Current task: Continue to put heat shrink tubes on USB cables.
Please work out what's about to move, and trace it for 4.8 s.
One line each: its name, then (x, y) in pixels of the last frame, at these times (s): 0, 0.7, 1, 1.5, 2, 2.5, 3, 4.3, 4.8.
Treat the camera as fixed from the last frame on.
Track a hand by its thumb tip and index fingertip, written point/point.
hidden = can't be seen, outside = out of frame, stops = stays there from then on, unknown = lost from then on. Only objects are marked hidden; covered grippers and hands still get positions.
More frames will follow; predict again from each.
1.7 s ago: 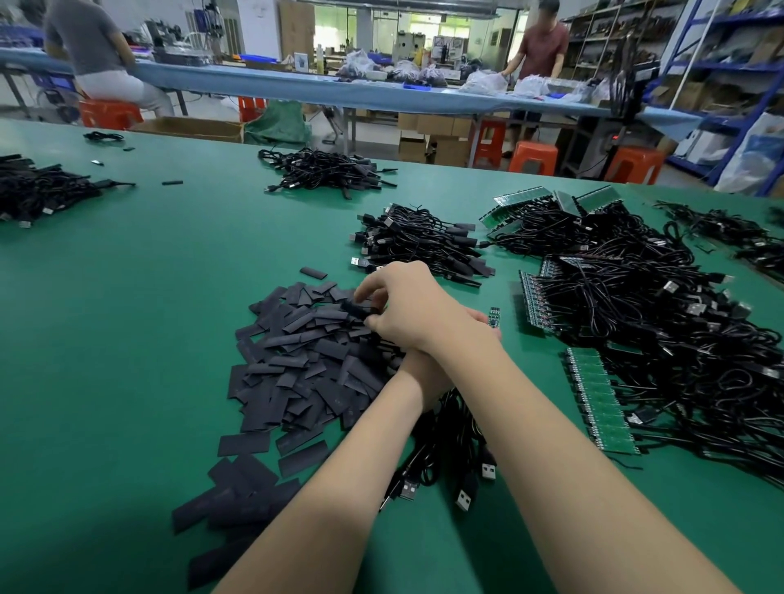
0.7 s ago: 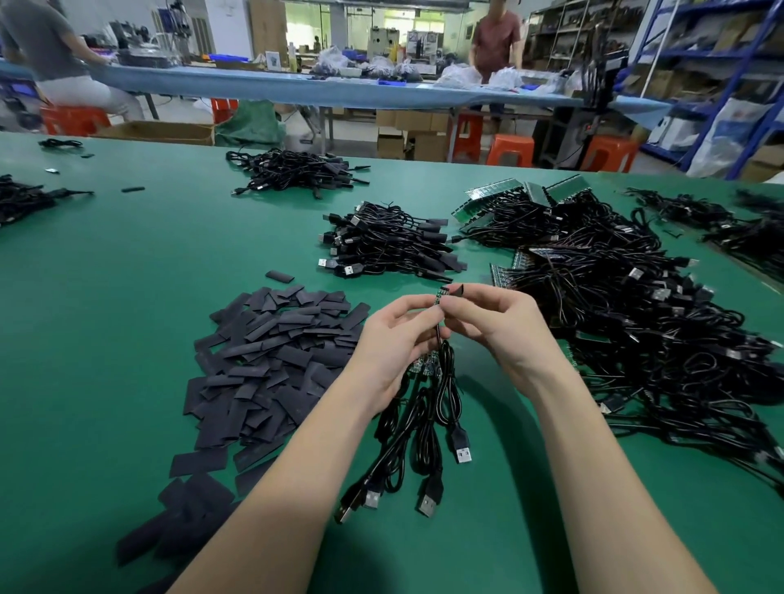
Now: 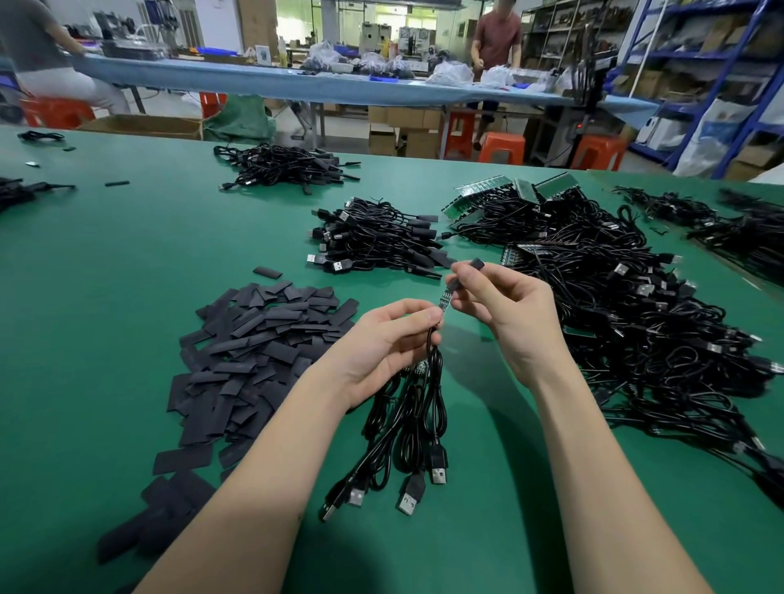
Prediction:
black coiled USB cable: (435, 402) (434, 409) (433, 409) (432, 408) (448, 375) (443, 371) (444, 378) (442, 385) (443, 391)
flat black heat shrink tube: (464, 274) (469, 296) (470, 300) (457, 305) (481, 294) (491, 281) (486, 288) (478, 303) (472, 313)
left hand: (440, 316)/(439, 311) (448, 330)/(446, 326) (454, 334)/(445, 322) (445, 328)/(434, 323) (449, 315)/(442, 302) (466, 315)/(466, 301) (465, 320)/(462, 308) (473, 325)/(466, 315) (476, 329)/(465, 318)
right hand: (461, 271)/(453, 276) (469, 292)/(454, 300) (471, 300)/(456, 299) (454, 309)/(442, 306) (486, 276)/(473, 286) (487, 284)/(477, 282) (474, 292)/(464, 291) (480, 295)/(466, 300) (475, 303)/(462, 308)

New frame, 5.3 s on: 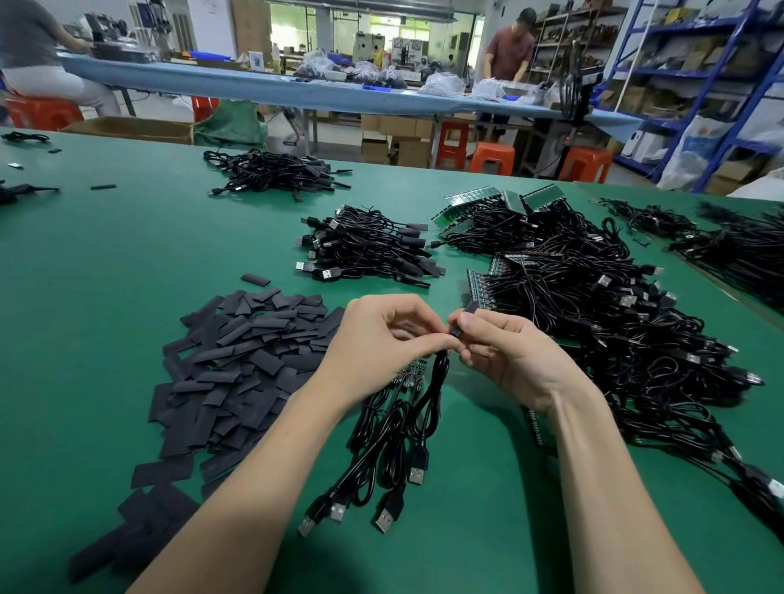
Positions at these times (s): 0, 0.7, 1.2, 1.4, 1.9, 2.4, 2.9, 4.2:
left hand: (461, 341)/(448, 333) (453, 338)/(444, 328) (453, 337)/(440, 325) (454, 339)/(441, 327) (456, 341)/(445, 331) (452, 336)/(444, 325) (453, 338)/(444, 327) (450, 337)/(448, 314)
right hand: (459, 321)/(445, 323) (453, 307)/(435, 314) (451, 302)/(444, 285) (456, 301)/(447, 288) (461, 301)/(451, 290) (460, 302)/(454, 283) (457, 308)/(454, 284) (459, 311)/(459, 281)

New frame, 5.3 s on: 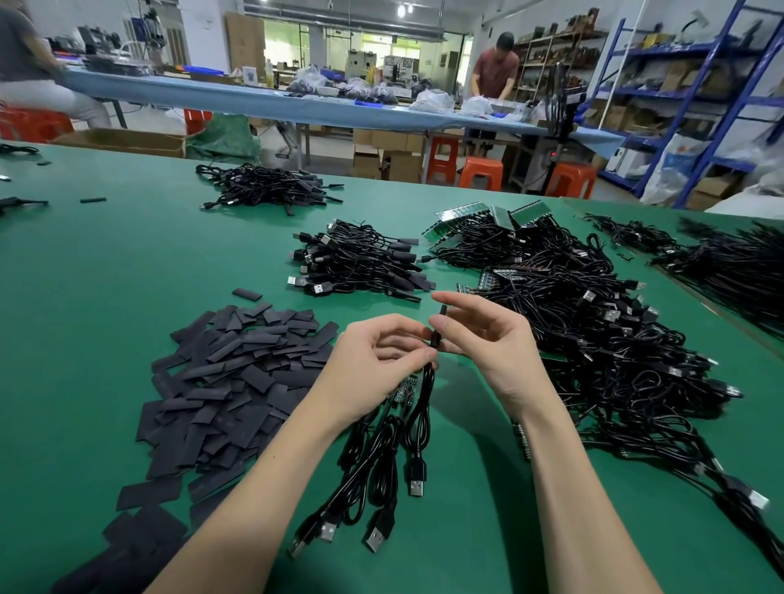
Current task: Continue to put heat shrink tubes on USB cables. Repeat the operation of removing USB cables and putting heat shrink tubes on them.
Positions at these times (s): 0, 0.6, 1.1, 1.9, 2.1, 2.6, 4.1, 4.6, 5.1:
black coiled USB cable: (419, 419) (423, 385) (376, 243) hidden hidden hidden hidden hidden hidden
black coiled USB cable: (382, 475) (382, 475) (382, 475) (382, 475) (382, 475) (396, 430) hidden hidden (418, 428)
black coiled USB cable: (353, 486) (353, 486) (353, 486) (353, 486) (353, 486) (363, 451) (367, 470) stops
flat black heat shrink tube: (439, 328) (456, 308) (399, 236) hidden hidden hidden hidden hidden hidden
flat black heat shrink tube: hidden hidden hidden hidden hidden hidden hidden (307, 334) (343, 302)
left hand: (430, 356)/(429, 339) (450, 360)/(441, 338) (367, 228)/(385, 227) (398, 306)/(402, 310) (401, 323)/(404, 329) (400, 331)/(403, 334) unknown
right hand: (435, 324)/(433, 300) (469, 294)/(470, 285) (431, 318)/(419, 336) (403, 354)/(413, 367) (401, 379)/(400, 367) (394, 334)/(389, 339) (328, 355)/(316, 354) (309, 329)/(292, 330) (341, 290)/(337, 295)

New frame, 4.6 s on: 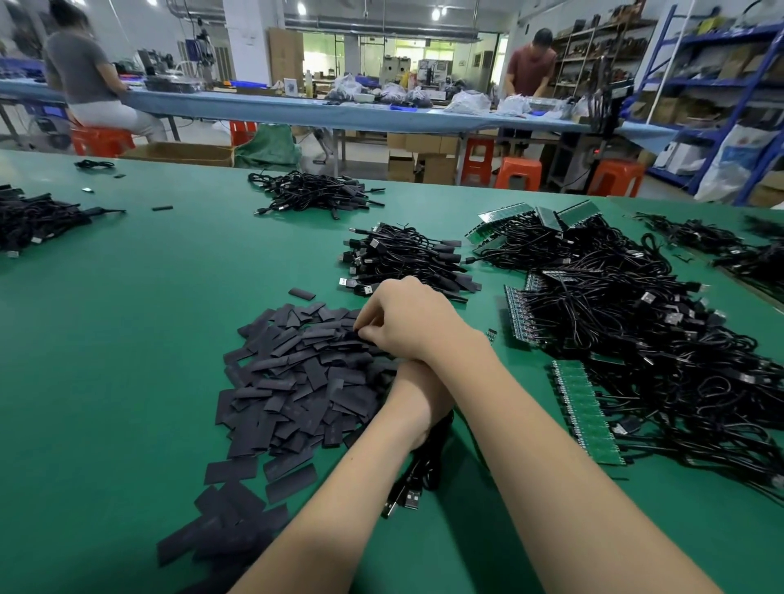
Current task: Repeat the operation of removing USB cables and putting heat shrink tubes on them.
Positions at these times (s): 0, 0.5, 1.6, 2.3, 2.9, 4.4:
black coiled USB cable: hidden (472, 424) (457, 416) (458, 426) (448, 434) (454, 427)
flat black heat shrink tube: (364, 331) (400, 300) (493, 304) (504, 323) (506, 334) (496, 335)
right hand: (365, 326)/(349, 327) (399, 289)/(395, 294) (485, 313)/(487, 303) (505, 329)/(493, 320) (502, 347)/(495, 331) (490, 342)/(488, 337)

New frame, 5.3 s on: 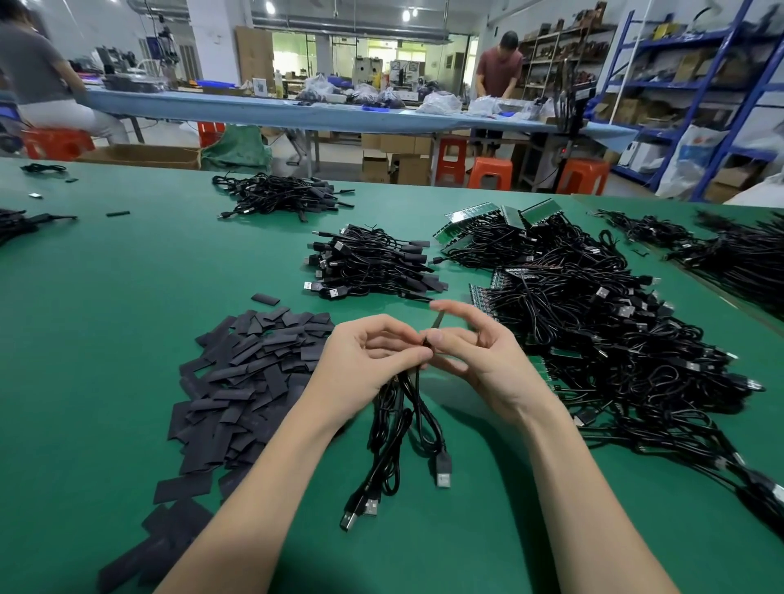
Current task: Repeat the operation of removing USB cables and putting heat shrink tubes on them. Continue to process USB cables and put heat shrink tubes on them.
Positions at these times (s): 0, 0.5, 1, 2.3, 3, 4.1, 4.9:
black coiled USB cable: (425, 419) (430, 414) (418, 395) (368, 252) hidden hidden hidden
black coiled USB cable: (387, 463) (387, 463) (387, 463) (387, 463) (389, 452) (398, 449) (414, 434)
black coiled USB cable: hidden hidden hidden (381, 412) (381, 414) (396, 395) (393, 466)
left hand: (429, 359)/(421, 344) (425, 352)/(417, 346) (437, 346)/(419, 327) (360, 246)/(365, 239) (380, 257)/(371, 233) (409, 331)/(420, 330) (435, 361)/(432, 352)
right hand: (432, 334)/(426, 310) (426, 329)/(424, 306) (443, 309)/(443, 295) (419, 340)/(413, 346) (378, 367)/(399, 354) (415, 325)/(412, 332) (437, 315)/(438, 315)

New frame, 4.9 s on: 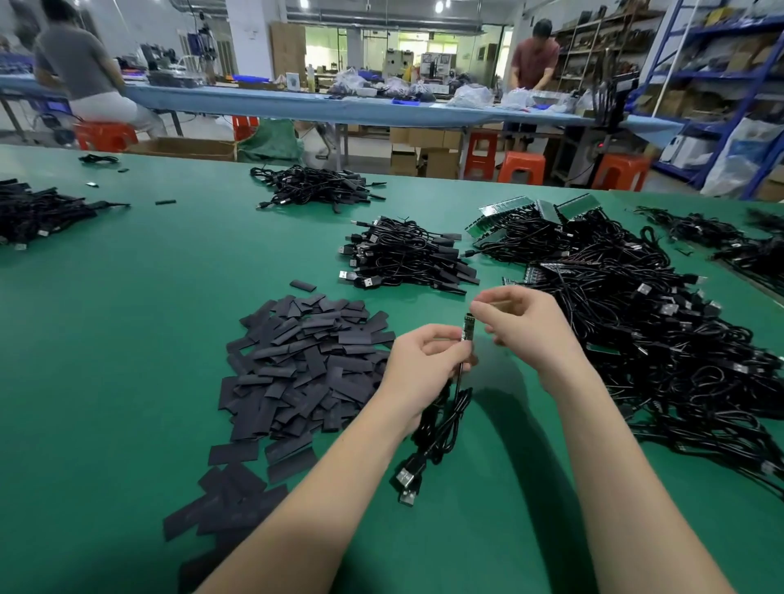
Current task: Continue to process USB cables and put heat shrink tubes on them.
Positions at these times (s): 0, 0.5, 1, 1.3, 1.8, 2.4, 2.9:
flat black heat shrink tube: hidden hidden (393, 318) (485, 322) (468, 327) (481, 307) (498, 305)
right hand: (473, 305)/(474, 304) (366, 345)/(338, 345) (394, 308)/(388, 306) (487, 314)/(479, 315) (465, 342)/(463, 321) (489, 302)/(479, 300) (493, 306)/(488, 300)

